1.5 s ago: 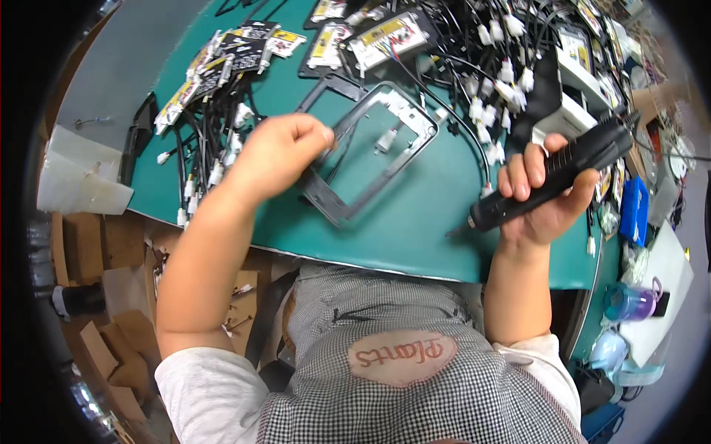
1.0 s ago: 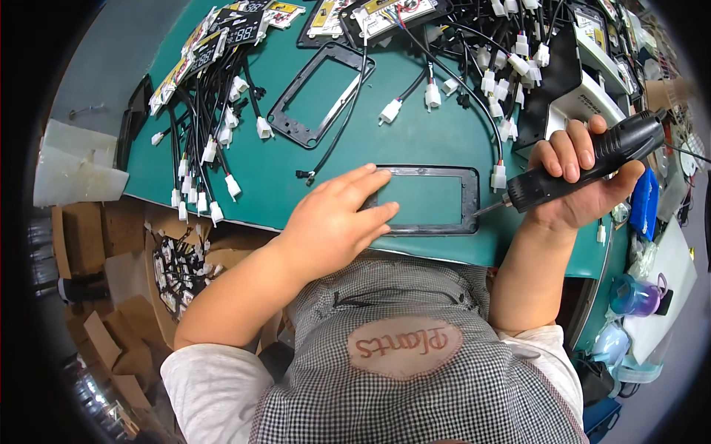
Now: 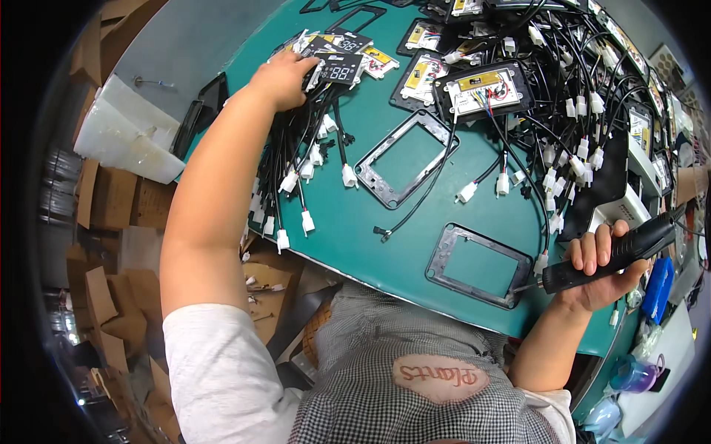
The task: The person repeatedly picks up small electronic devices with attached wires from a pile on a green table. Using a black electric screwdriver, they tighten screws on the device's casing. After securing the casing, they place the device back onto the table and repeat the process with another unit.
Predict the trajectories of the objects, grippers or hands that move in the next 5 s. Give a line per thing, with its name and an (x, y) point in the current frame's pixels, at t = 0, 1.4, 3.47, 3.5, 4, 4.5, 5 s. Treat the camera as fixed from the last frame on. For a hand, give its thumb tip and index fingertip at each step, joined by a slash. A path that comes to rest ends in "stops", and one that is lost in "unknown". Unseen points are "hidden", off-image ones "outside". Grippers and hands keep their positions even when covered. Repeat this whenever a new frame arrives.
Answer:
black electric screwdriver: (611, 254) (624, 266) (660, 285) (658, 283) (629, 287) (631, 282) (663, 282)
black plastic casing frame: (479, 265) (479, 265) (509, 276) stops
wired display module: (300, 71) (470, 252) (502, 272) stops
left hand: (297, 93)/(308, 60) (440, 274)/(474, 251) (475, 285)/(501, 269) stops
right hand: (646, 266)/(620, 222) (658, 284)/(643, 239) (697, 309)/(686, 259) (694, 311)/(683, 259) (618, 300)/(615, 247) (615, 299)/(610, 247) unknown

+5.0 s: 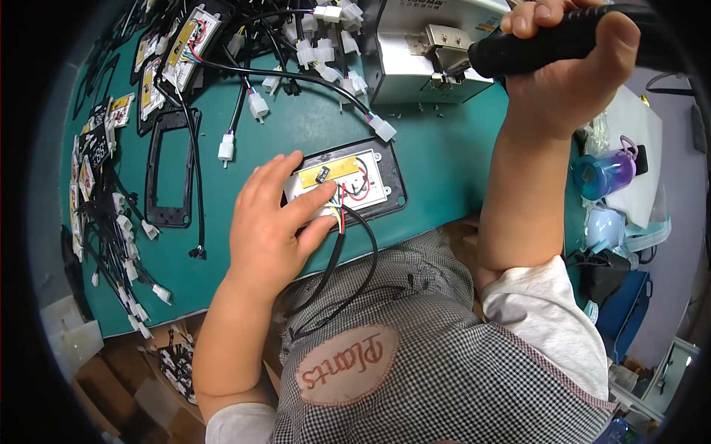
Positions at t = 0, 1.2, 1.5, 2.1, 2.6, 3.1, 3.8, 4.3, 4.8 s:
black electric screwdriver: (561, 42) (503, 123) (591, 54) (588, 84) (564, 43) (371, 210) (280, 232) (428, 172) (521, 201)
black plastic casing frame: (345, 182) (342, 184) (347, 182) (348, 184) (344, 183) (338, 184) (332, 193) (328, 199) hidden
left hand: (321, 222)/(327, 186) (322, 218)/(327, 185) (326, 221)/(327, 188) (314, 221)/(317, 180) (310, 222)/(313, 181) (309, 216)/(298, 160) (318, 217)/(302, 161) (297, 231)/(301, 187) unknown

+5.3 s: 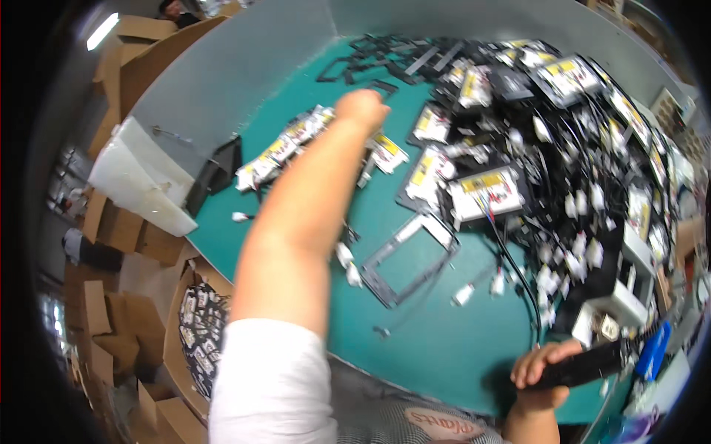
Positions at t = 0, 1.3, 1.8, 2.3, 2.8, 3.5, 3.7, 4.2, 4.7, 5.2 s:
black electric screwdriver: (578, 367) (590, 361) (592, 362) (593, 362) (592, 358) (591, 357) (605, 366) (655, 380) (655, 363) (607, 395)
black plastic casing frame: hidden (449, 344) (470, 359) (480, 358) stops
wired display module: (317, 160) (317, 160) (317, 160) (317, 160) (314, 160) (223, 61) (232, 96) (280, 215) (345, 266) (484, 358)
left hand: (384, 113)/(373, 105) (471, 323)/(481, 312) (475, 366)/(488, 348) (476, 390)/(494, 364) (332, 182)/(327, 150) (232, 78)/(205, 57) unknown
right hand: (565, 387)/(554, 357) (618, 366)/(594, 345) (622, 372)/(598, 347) (626, 373)/(603, 343) (621, 370)/(599, 340) (621, 368)/(597, 337) (632, 384)/(616, 345) unknown

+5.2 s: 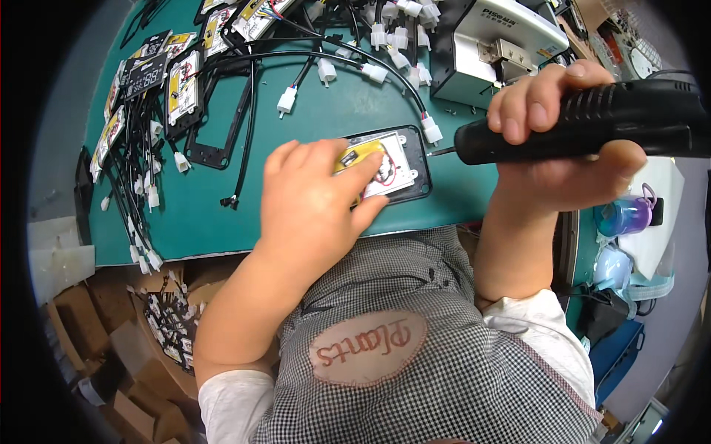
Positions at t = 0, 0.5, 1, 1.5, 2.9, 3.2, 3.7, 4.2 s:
black electric screwdriver: (578, 122) (535, 88) (520, 84) (635, 93) (569, 141) (631, 97) (619, 108) (615, 81)
black plastic casing frame: (372, 171) (372, 169) (373, 170) (389, 169) stops
wired display module: (364, 168) (366, 170) (369, 172) (379, 171) stops
left hand: (368, 203)/(374, 160) (372, 198)/(379, 161) (374, 198)/(378, 161) (388, 198)/(397, 161) (392, 194)/(400, 158) unknown
right hand: (650, 196)/(580, 70) (578, 125)/(501, 47) (495, 130)/(449, 57) (680, 120)/(636, 56) (613, 199)/(553, 103) (683, 142)/(639, 62) (678, 150)/(631, 72) (661, 95)/(615, 46)

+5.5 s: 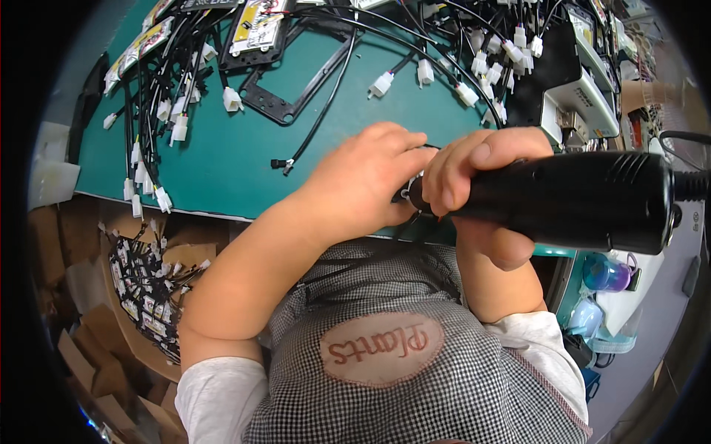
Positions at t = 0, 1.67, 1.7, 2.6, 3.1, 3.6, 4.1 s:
black electric screwdriver: (544, 200) (564, 133) (562, 130) (556, 134) (569, 144) (611, 155) (599, 164)
black plastic casing frame: (428, 183) outside outside outside stops
black plastic casing frame: hidden hidden hidden outside hidden (434, 124) (448, 180)
left hand: (405, 205)/(435, 155) outside outside outside unknown
right hand: (518, 290)/(482, 145) (600, 158)/(550, 124) (599, 156)/(548, 123) (570, 188)/(520, 125) (590, 192)/(540, 151) (632, 203)/(595, 154) (634, 206)/(605, 150)

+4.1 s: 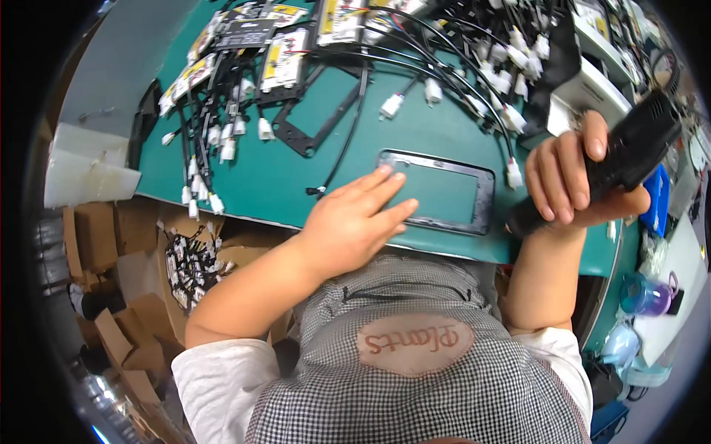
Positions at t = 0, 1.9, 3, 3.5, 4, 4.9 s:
black electric screwdriver: (600, 166) (627, 191) (654, 204) (677, 192) (637, 177) (605, 140)
black plastic casing frame: (433, 193) (434, 211) (450, 183) (471, 187) stops
wired display module: hidden (250, 148) (439, 182) (456, 186) stops
left hand: (397, 229)/(412, 204) (239, 199)/(216, 42) (419, 208)/(435, 181) (427, 211)/(449, 183) stops
right hand: (649, 215)/(600, 148) (668, 240)/(635, 164) (696, 273)/(686, 173) (702, 249)/(690, 162) (673, 238)/(636, 136) (570, 175)/(539, 107)

